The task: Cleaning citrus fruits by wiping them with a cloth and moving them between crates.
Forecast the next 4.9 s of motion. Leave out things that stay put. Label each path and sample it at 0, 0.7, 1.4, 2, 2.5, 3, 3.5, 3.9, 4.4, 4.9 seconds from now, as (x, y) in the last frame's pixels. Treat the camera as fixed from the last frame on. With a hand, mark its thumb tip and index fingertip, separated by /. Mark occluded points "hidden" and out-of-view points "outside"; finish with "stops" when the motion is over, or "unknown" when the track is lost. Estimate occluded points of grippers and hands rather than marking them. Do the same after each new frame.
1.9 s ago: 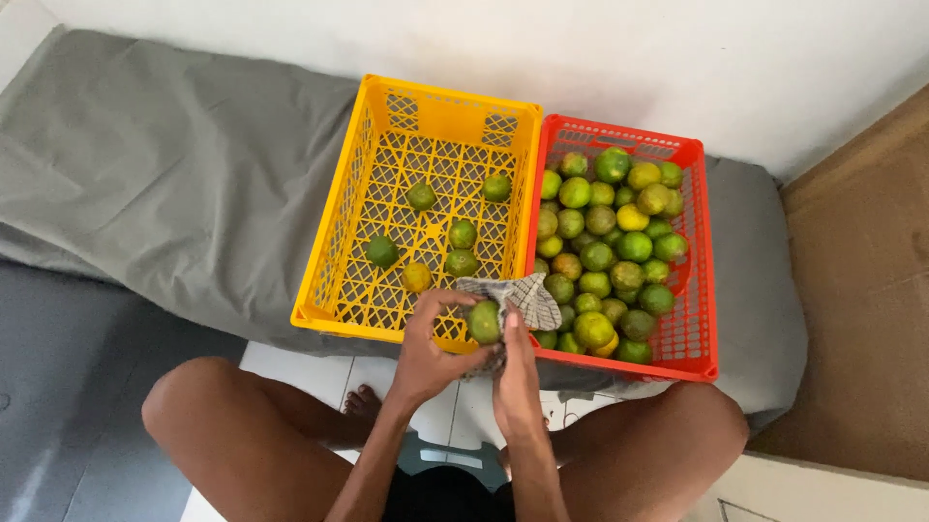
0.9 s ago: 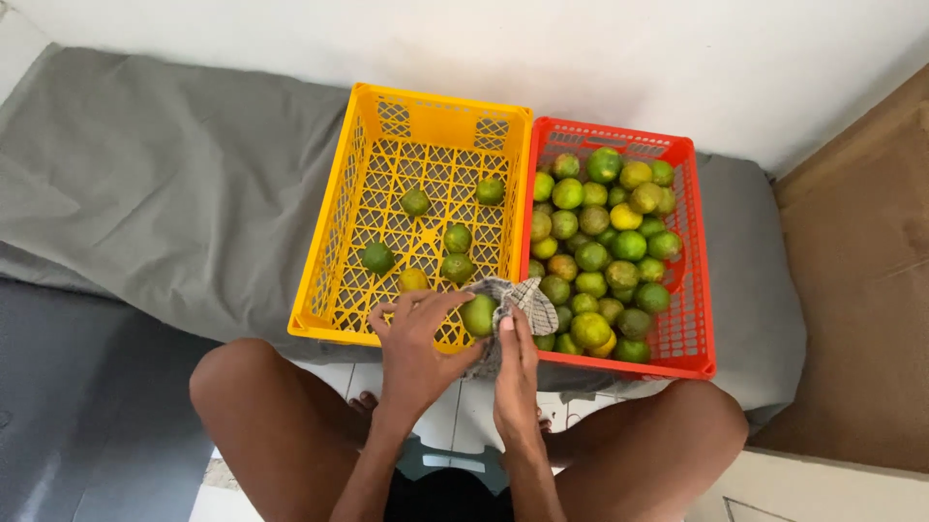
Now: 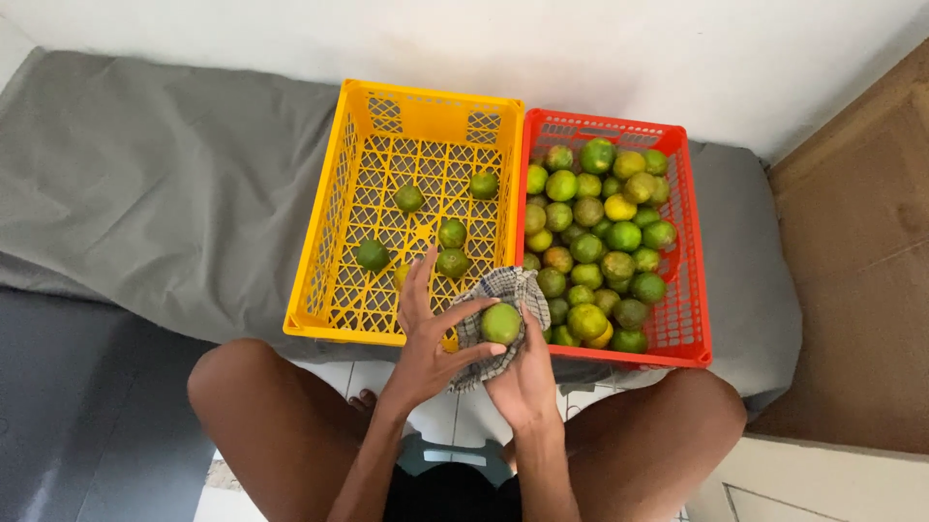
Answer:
small green citrus fruit: (501, 323) (486, 327) (487, 330) (465, 291) (426, 290) (480, 286) stops
large yellow-green citrus fruit: (586, 320) (586, 320) (586, 320) (586, 320) (586, 320) (586, 320) (586, 320) (599, 321) (629, 280) (518, 296)
gray checkered cloth: (507, 302) (514, 295) (513, 294) (508, 302) (529, 321) (585, 313) (684, 315) (686, 314) (688, 310) (555, 307)
left hand: (503, 351)/(493, 306) (492, 359)/(487, 303) (489, 363)/(486, 308) (469, 323)/(455, 273) (424, 313)/(426, 274) (419, 289)/(421, 267) (493, 264)/(499, 248) (587, 314)/(574, 305) (634, 286)/(603, 266) (509, 311)/(520, 281)
right hand: (522, 309)/(492, 301) (508, 315)/(496, 286) (512, 319)/(502, 300) (512, 326)/(493, 302) (588, 321)/(559, 305) (641, 330)/(632, 304) (721, 326)/(722, 305) (717, 327)/(737, 310) (695, 323)/(715, 312) (560, 365)/(555, 315)

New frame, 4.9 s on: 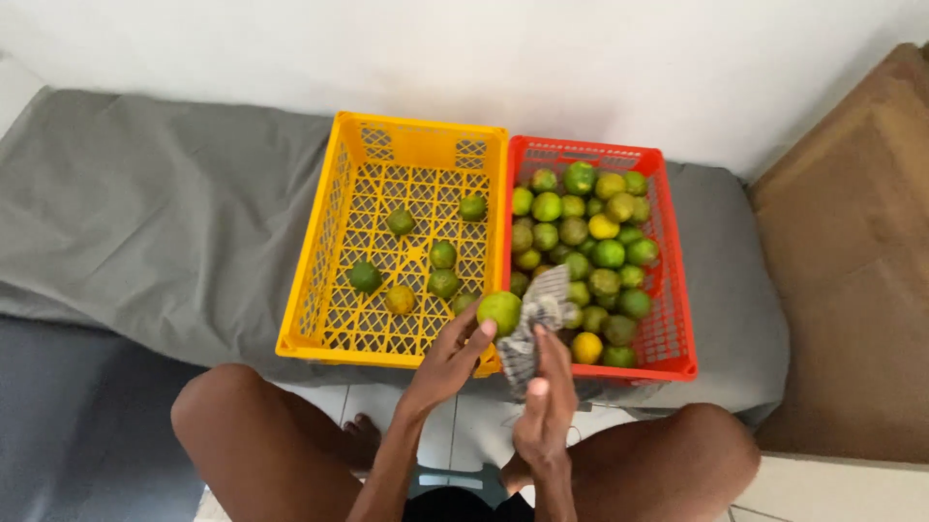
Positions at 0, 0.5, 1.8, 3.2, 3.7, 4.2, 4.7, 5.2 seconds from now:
large yellow-green citrus fruit: (499, 312) (474, 315) (470, 337) (476, 342) (473, 351) (462, 342) (465, 361) (474, 365)
gray checkered cloth: (534, 322) (499, 324) (504, 317) (506, 324) stops
left hand: (492, 327)/(503, 298) (482, 354)/(469, 296) (486, 376)/(475, 307) (486, 380)/(479, 319) (474, 383)/(477, 328) (472, 378)/(466, 311) (471, 399)/(470, 334) (478, 403)/(482, 339)
right hand: (540, 377)/(536, 329) (501, 374)/(492, 330) (503, 374)/(499, 330) (501, 365)/(501, 336) (507, 344)/(491, 309) (487, 354)/(484, 314) (494, 356)/(479, 318) (502, 350)/(476, 317)

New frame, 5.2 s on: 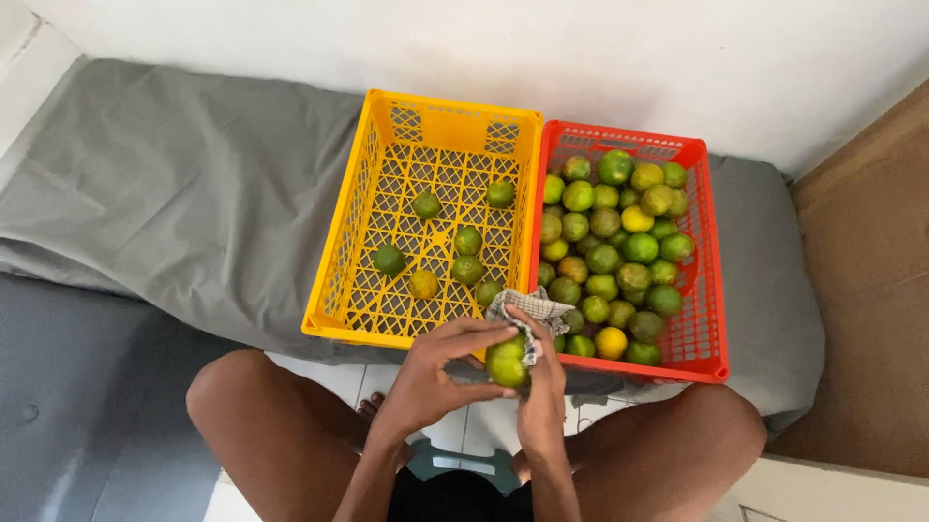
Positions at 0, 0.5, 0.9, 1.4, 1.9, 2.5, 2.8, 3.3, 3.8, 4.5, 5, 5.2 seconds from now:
large yellow-green citrus fruit: (508, 361) (503, 331) (500, 323) (499, 351) (500, 338) (485, 311) (504, 355) (496, 330) (488, 314) (506, 322) (503, 321) (515, 346)
left hand: (510, 399)/(516, 333) (505, 374)/(502, 303) (497, 360)/(495, 299) (498, 387)/(505, 324) (505, 375)/(498, 316) (492, 350)/(479, 287) (505, 392)/(509, 325) (503, 366)/(495, 301) (497, 356)/(483, 288) (513, 363)/(499, 291) (507, 359)/(496, 296) (516, 388)/(510, 319)
right hand: (536, 345)/(508, 309) (527, 353)/(522, 305) (516, 354)/(522, 311) (514, 343)/(508, 302) (527, 330)/(506, 297) (505, 327)/(505, 285) (529, 329)/(497, 303) (515, 335)/(506, 298) (516, 338)/(512, 293) (545, 331)/(527, 292) (529, 342)/(529, 298) (541, 335)/(520, 301)

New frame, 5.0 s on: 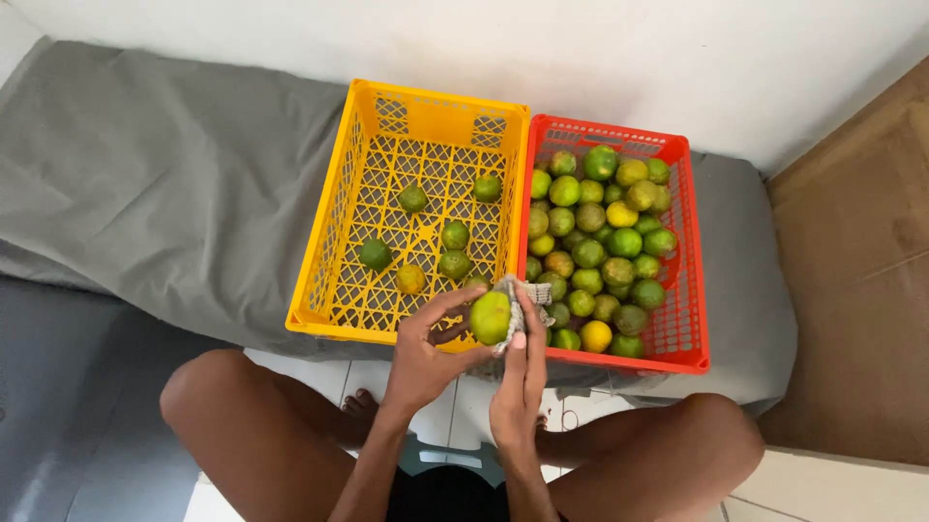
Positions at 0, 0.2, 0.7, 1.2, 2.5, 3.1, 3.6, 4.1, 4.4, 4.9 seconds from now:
large yellow-green citrus fruit: (491, 318) (503, 343) (496, 320) (494, 308) (493, 326) (490, 309) (498, 310) (503, 325) (502, 312) (501, 323)
left hand: (494, 356)/(483, 292) (504, 384)/(498, 315) (503, 360)/(491, 299) (492, 351)/(483, 287) (500, 365)/(488, 314) (496, 345)/(479, 293) (488, 336)/(475, 299) (506, 370)/(498, 302) (503, 351)/(486, 292) (505, 363)/(496, 307)
right hand: (517, 338)/(517, 294) (529, 331)/(508, 298) (530, 327)/(514, 289) (516, 339)/(520, 290) (519, 343)/(510, 294) (512, 338)/(517, 289) (521, 352)/(530, 296) (535, 342)/(537, 293) (520, 349)/(536, 298) (520, 343)/(517, 299)

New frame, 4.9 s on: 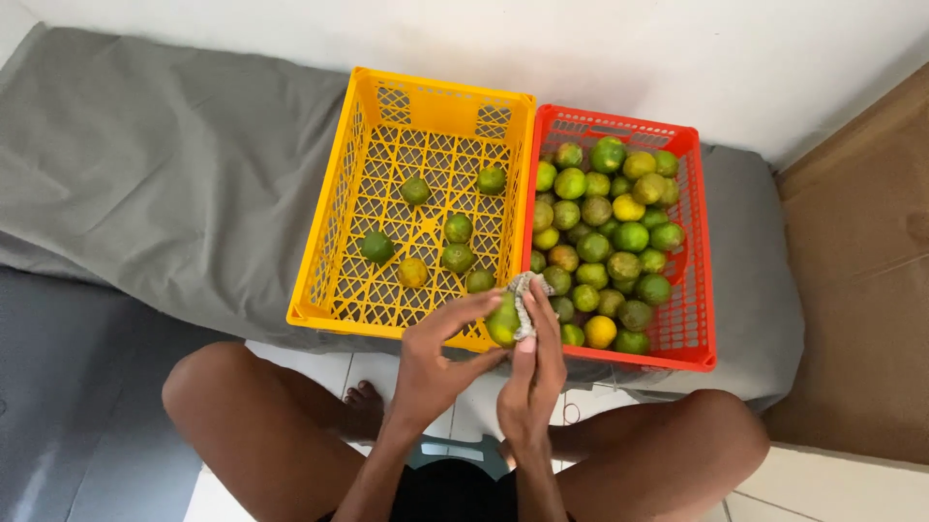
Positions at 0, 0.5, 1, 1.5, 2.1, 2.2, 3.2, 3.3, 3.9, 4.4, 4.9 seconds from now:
large yellow-green citrus fruit: (504, 319) (514, 331) (508, 331) (498, 327) (508, 342) (490, 309) (511, 321) (522, 334) (513, 316) (500, 302) (496, 311)
left hand: (507, 360)/(499, 303) (516, 372)/(514, 312) (508, 368)/(508, 309) (498, 365)/(501, 303) (503, 375)/(507, 321) (493, 354)/(488, 294) (512, 362)/(503, 309) (518, 372)/(510, 316) (518, 356)/(508, 293) (502, 343)/(490, 279) (495, 353)/(486, 289)
right hand: (523, 340)/(520, 295) (541, 324)/(536, 309) (531, 327)/(520, 288) (513, 334)/(511, 294) (528, 327)/(507, 293) (516, 327)/(510, 286) (538, 335)/(548, 285) (564, 327)/(544, 284) (536, 325)/(529, 283) (517, 334)/(527, 288) (513, 342)/(527, 290)

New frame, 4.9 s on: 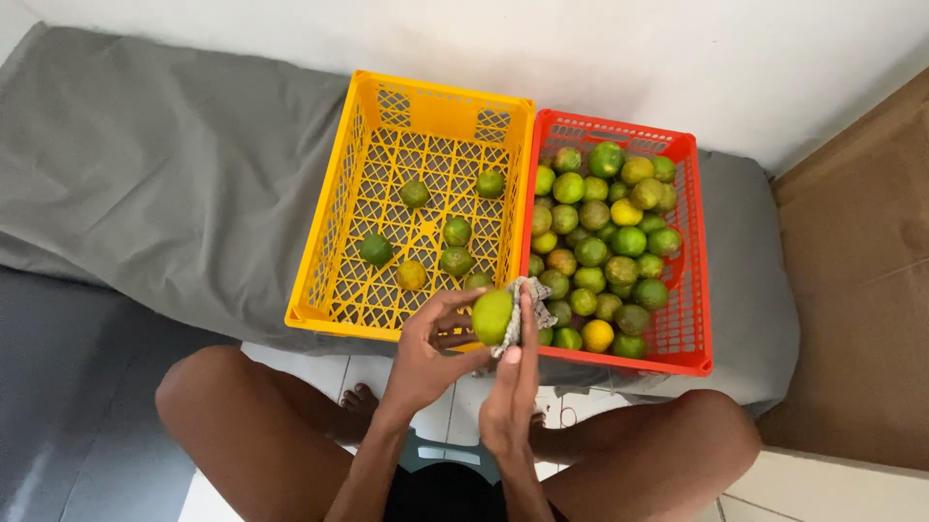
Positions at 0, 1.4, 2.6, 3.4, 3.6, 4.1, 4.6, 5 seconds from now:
large yellow-green citrus fruit: (493, 316) (495, 349) (509, 331) (511, 322) (513, 335) (492, 318) (496, 322) (501, 319)
left hand: (492, 358)/(484, 294) (497, 367)/(494, 340) (512, 372)/(497, 315) (521, 367)/(507, 301) (521, 385)/(515, 314) (503, 358)/(492, 290) (499, 369)/(494, 296) (506, 363)/(504, 295)
right hand: (511, 347)/(525, 296) (515, 343)/(492, 303) (539, 343)/(542, 296) (544, 344)/(525, 327) (547, 334)/(531, 313) (514, 342)/(515, 296) (520, 347)/(520, 302) (520, 339)/(526, 293)

